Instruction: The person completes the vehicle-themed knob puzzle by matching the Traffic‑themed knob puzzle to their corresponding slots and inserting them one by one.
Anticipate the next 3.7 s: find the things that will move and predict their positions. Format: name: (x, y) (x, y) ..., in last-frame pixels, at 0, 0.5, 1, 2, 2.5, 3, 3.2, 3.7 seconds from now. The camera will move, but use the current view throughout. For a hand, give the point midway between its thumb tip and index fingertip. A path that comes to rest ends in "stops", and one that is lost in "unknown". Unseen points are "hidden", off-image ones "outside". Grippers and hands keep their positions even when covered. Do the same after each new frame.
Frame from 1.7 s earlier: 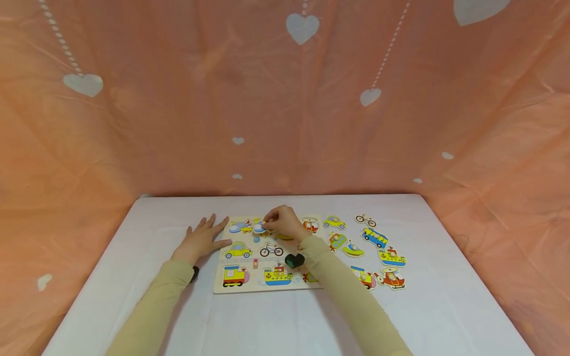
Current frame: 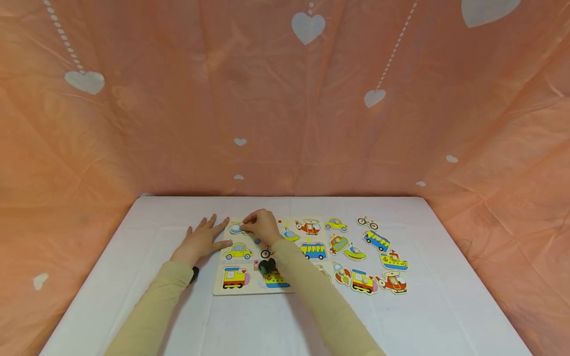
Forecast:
right hand: (237, 226) (235, 226) (236, 225) (244, 225) (251, 220) (263, 218) (267, 220) (286, 220)

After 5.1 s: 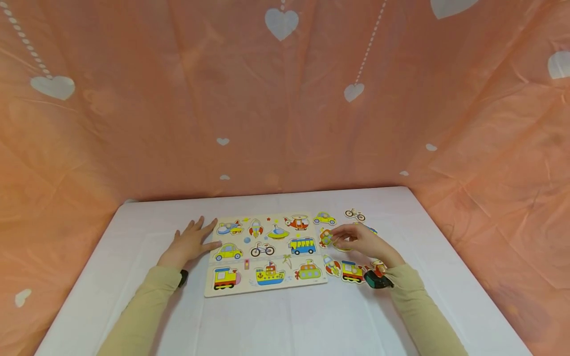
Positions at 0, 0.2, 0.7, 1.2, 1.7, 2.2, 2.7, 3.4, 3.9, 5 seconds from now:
red-finned rocket puzzle piece: (332, 267) (332, 267) (332, 267) (332, 267) (332, 265) (332, 265) (332, 265) (332, 262) (326, 253) (293, 237)
right hand: (329, 241) (331, 247) (330, 258) (328, 265) (327, 266) (327, 265) (327, 266) (328, 261) (324, 252) (292, 235)

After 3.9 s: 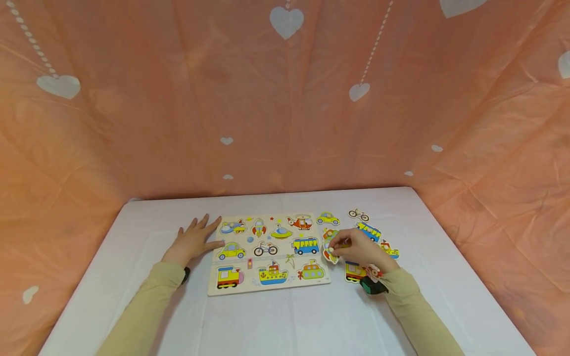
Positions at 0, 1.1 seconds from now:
red-finned rocket puzzle piece: (330, 253) (296, 237)
right hand: (327, 252) (295, 235)

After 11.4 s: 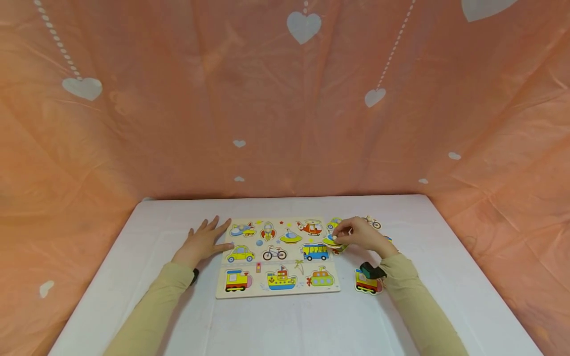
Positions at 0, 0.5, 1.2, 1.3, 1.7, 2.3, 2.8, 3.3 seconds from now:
yellow flying saucer puzzle piece: (332, 241) (315, 240) (291, 239) stops
right hand: (331, 241) (312, 238) (292, 237) (291, 237) (288, 239) (287, 238) (287, 238) (293, 230)

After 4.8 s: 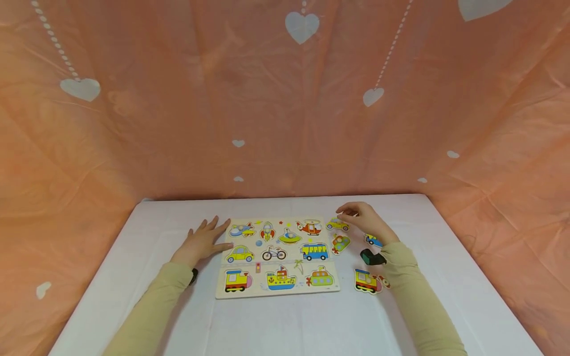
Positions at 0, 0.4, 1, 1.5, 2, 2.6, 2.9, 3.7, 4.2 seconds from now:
red helicopter puzzle piece: hidden (396, 282) (396, 282) (396, 282) (396, 282) (398, 283) (398, 282) (391, 268) (364, 245)
right hand: (335, 216) (350, 217) (372, 232) (389, 250) (394, 269) (395, 281) (395, 282) (388, 267) (362, 246)

